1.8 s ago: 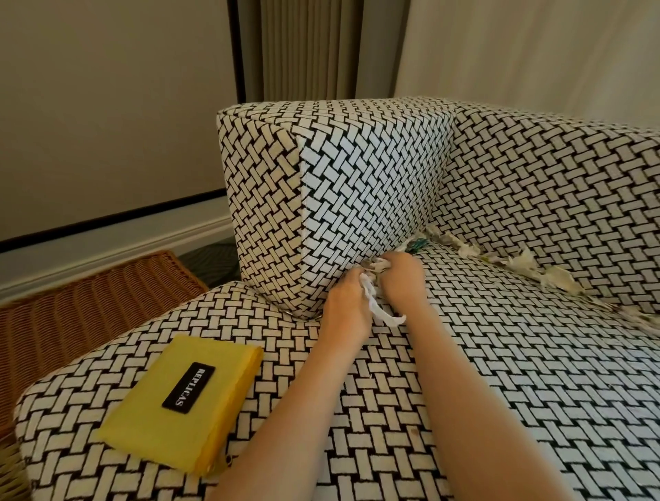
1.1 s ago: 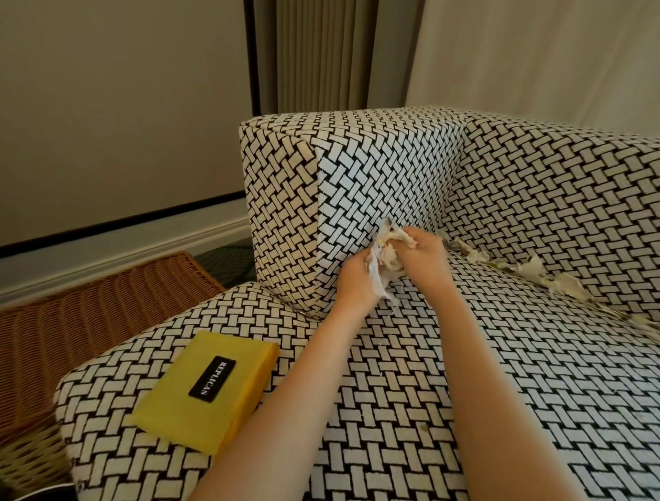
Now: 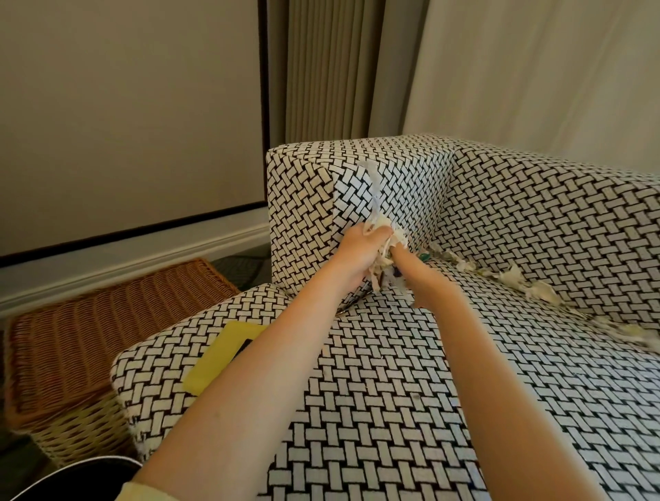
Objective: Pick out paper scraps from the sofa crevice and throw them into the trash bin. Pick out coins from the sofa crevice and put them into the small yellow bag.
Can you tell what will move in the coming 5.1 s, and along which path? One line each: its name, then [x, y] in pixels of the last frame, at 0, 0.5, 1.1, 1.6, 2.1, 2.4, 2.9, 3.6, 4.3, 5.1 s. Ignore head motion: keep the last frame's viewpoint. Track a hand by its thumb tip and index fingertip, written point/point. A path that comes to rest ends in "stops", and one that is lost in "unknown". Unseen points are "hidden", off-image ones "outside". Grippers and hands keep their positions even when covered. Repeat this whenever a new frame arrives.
large wad of paper scraps: [386, 246] [347, 264] [170, 295] [59, 446] outside outside stops
left hand: [391, 230]/[395, 234] [359, 238]/[360, 246] [157, 285]/[165, 281] [56, 416]/[62, 413] [52, 491]/[58, 485] [30, 497]/[52, 478] [94, 316]/[119, 305] [298, 285]/[309, 280] [322, 304]/[307, 278] [351, 293]/[365, 289]
right hand: [386, 238]/[380, 248] [350, 240]/[331, 257] [150, 301]/[134, 302] [36, 455]/[33, 440] outside/[83, 478] [63, 488]/[76, 487] [95, 332]/[100, 332] [315, 295]/[308, 297] [338, 308]/[336, 307] [373, 269]/[369, 277]

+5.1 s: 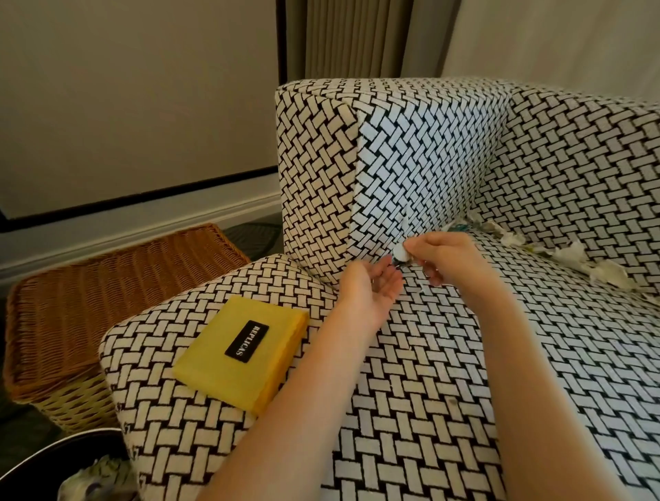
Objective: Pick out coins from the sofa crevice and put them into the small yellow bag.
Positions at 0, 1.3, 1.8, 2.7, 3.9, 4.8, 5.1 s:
silver coins: [401, 253] [375, 286] [379, 275] [375, 279] [379, 281] [364, 295] [342, 280]
left hand: [374, 269]/[392, 264] [372, 273]/[388, 266] [386, 265]/[387, 252] [380, 272]/[387, 257] [381, 266]/[397, 256] [370, 281]/[377, 268] [328, 260]/[355, 252]
right hand: [403, 241]/[397, 250] [398, 266]/[395, 260] [419, 240]/[412, 239] [391, 257]/[403, 268] [409, 261]/[419, 232] [413, 276]/[418, 270] [369, 236]/[361, 236]

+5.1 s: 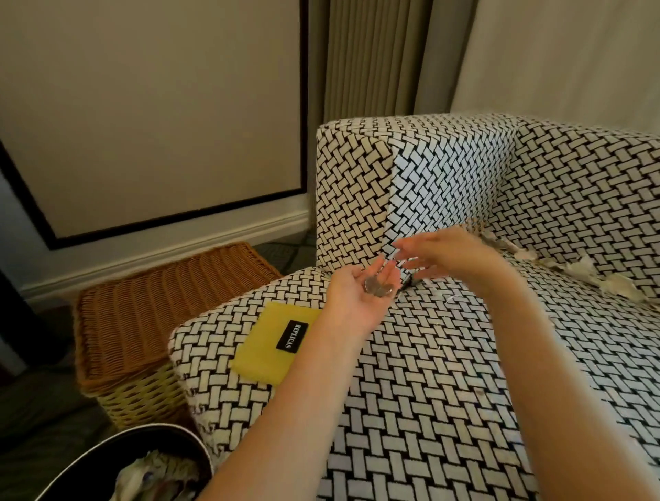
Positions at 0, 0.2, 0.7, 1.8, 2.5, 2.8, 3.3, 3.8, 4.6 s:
yellow zip pouch: [276, 343] [276, 343] [276, 343] [322, 314] [309, 310] stops
silver coins: [377, 286] [368, 281] [369, 309] hidden hidden hidden hidden hidden hidden
small bunch of white paper scraps: hidden hidden hidden hidden [432, 275] [432, 275] [422, 273] [451, 266] [431, 285]
left hand: [364, 269]/[389, 262] [342, 255]/[378, 248] [326, 253]/[318, 251] [353, 278]/[325, 279] [400, 290]/[392, 285] [410, 278]/[420, 263] [379, 282]/[400, 285] [398, 281]/[408, 280] [420, 283]/[436, 274]
right hand: [400, 248]/[392, 249] [379, 266]/[356, 259] [380, 291]/[353, 281] [423, 246]/[404, 243] [441, 319]/[437, 295] [423, 289]/[424, 293] [406, 277]/[425, 283] [438, 264]/[438, 265] [425, 290]/[407, 269]

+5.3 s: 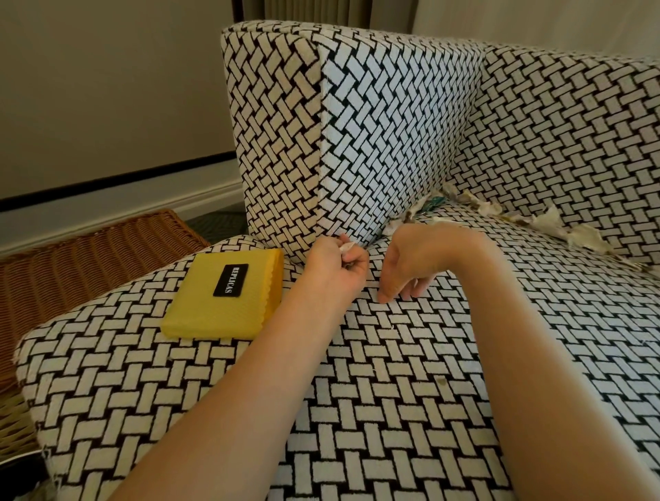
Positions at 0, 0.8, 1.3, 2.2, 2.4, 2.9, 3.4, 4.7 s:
small bunch of white paper scraps: [346, 249] [343, 249] [343, 247] [343, 248] [342, 248] [343, 247] [345, 246] [377, 229]
left hand: [351, 244]/[349, 233] [350, 248]/[349, 235] [348, 246]/[348, 232] [349, 245]/[349, 232] [348, 247]/[348, 232] [347, 247]/[348, 232] [350, 246]/[351, 234] [360, 246]/[367, 234]
right hand: [376, 302]/[380, 293] [407, 300]/[410, 299] [392, 314]/[391, 310] [398, 292]/[393, 290] [390, 297]/[383, 287] [401, 312]/[390, 292] [387, 275]/[383, 285] [410, 215]/[416, 187]

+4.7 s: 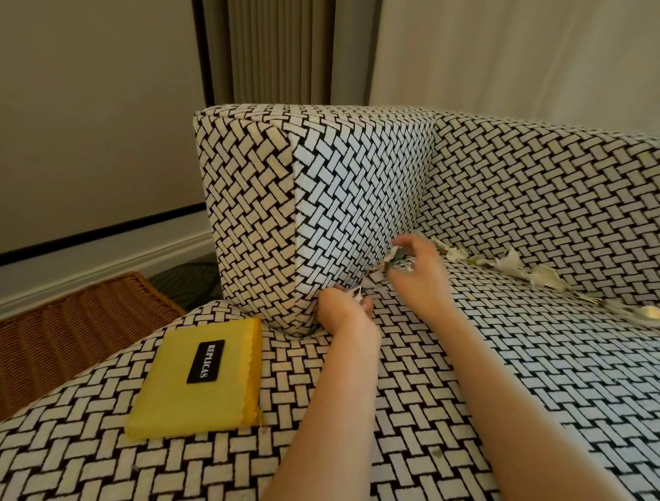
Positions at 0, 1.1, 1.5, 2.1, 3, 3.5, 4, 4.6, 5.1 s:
small bunch of white paper scraps: [356, 294] [370, 278] [367, 286] [367, 294] [389, 273] stops
blue-green wrapper with tissue: [398, 253] [398, 253] [398, 253] [398, 253] [398, 253] hidden hidden [399, 243] [415, 225]
left hand: [339, 303]/[345, 293] [366, 272]/[389, 260] [365, 273]/[375, 260] [361, 274]/[369, 265] [387, 259]/[391, 253] [386, 246]/[402, 245] [385, 247]/[388, 251] stops
right hand: [385, 269]/[388, 241] [372, 287]/[359, 273] [356, 271]/[355, 270] [378, 286]/[385, 285] [401, 261]/[404, 255] [383, 263]/[380, 261] [385, 255]/[410, 220] [382, 252]/[401, 235] [409, 243]/[407, 236]

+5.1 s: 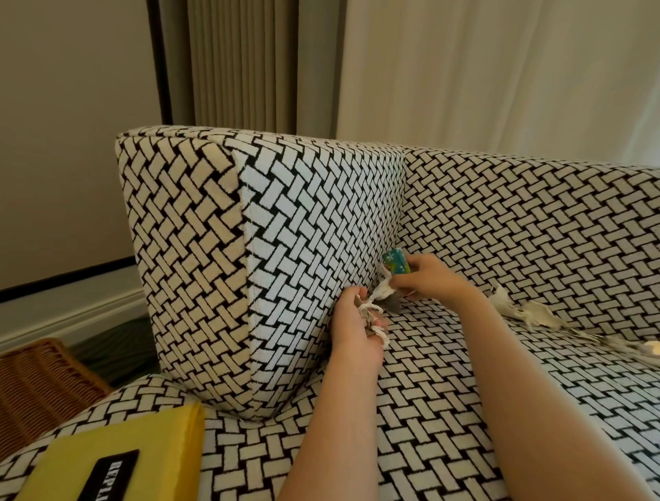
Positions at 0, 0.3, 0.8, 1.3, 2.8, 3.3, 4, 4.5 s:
small bunch of white paper scraps: [372, 318] [375, 316] [380, 314] hidden [394, 363] [381, 350] [355, 278] outside
blue-green wrapper with tissue: [395, 263] [407, 256] [398, 218] [368, 272] [402, 330] [388, 346] [354, 309] outside
right hand: [390, 284]/[387, 276] [399, 272]/[396, 265] [394, 239]/[385, 238] [375, 302]/[370, 296] [408, 362]/[393, 328] [397, 351]/[378, 348] [357, 295]/[340, 283] outside

